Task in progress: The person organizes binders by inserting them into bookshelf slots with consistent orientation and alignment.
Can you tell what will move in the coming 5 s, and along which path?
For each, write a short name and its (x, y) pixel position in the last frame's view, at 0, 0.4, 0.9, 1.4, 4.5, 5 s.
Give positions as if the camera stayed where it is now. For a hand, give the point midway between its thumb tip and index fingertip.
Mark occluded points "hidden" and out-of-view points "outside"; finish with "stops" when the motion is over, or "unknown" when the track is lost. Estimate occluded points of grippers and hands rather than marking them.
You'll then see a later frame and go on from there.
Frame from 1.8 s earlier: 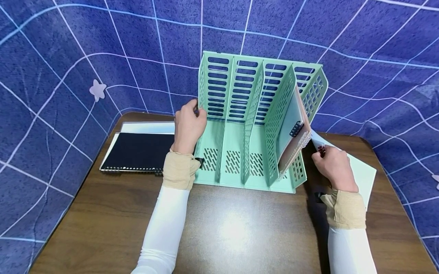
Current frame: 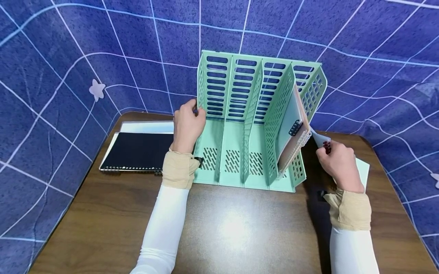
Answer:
pale blue binder with dark red rings: (357, 164) (326, 138) (331, 135) (340, 138) (365, 121) (353, 120)
right hand: (323, 153) (329, 152) (338, 149) (349, 147) (411, 144) (383, 139)

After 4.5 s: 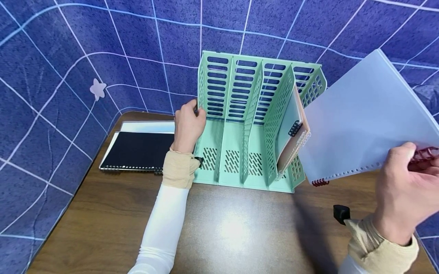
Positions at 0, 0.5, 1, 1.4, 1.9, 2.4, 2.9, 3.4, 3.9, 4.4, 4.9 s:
pale blue binder with dark red rings: (364, 122) (352, 121) (344, 120) (338, 119) (328, 121) (323, 122) (318, 124) (316, 126) stops
right hand: (410, 144) (382, 139) unknown

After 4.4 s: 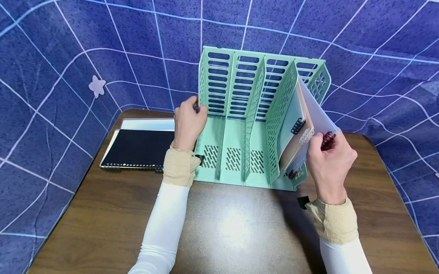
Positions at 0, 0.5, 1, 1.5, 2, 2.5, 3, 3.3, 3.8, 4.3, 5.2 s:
right hand: (316, 135) (316, 134) (314, 134) (315, 129) (322, 127) (346, 123) (338, 125) (321, 130) (302, 140) (293, 146) (294, 149)

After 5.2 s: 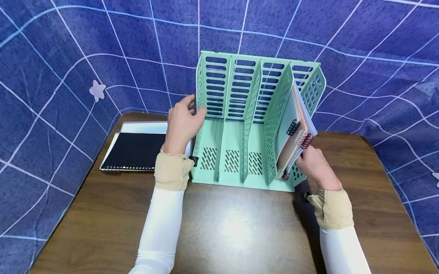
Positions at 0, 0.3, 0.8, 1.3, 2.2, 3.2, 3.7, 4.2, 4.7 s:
black ring binder: (141, 151) (141, 151) (141, 151) (141, 151) (143, 150) (147, 145) (151, 148) (147, 141) (149, 135)
left hand: (195, 102) (185, 110) (166, 148) (159, 164) (159, 160) (158, 152) (153, 146) (146, 137) (134, 129)

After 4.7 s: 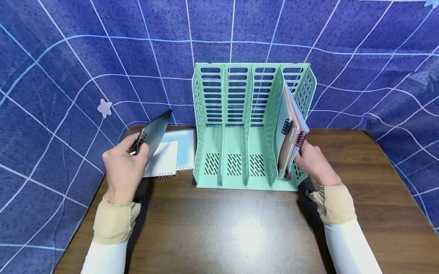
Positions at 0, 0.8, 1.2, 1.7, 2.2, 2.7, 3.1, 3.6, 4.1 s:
black ring binder: (150, 142) (156, 152) (168, 149) (177, 149) (179, 149) (203, 148) (226, 146) (236, 141) (241, 131)
left hand: (138, 139) (130, 140) (141, 139) (156, 141) (160, 142) (180, 141) (204, 137) (218, 131) (228, 123)

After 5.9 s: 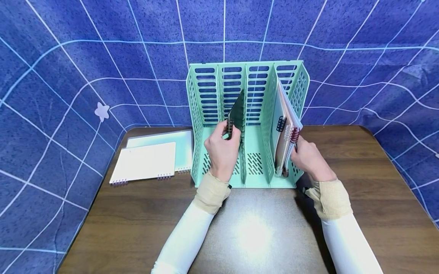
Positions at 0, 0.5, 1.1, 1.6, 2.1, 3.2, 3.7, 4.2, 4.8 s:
left hand: (229, 125) (229, 125) (230, 125) (231, 126) (230, 125) (226, 123) (229, 125) (227, 124) (220, 121)

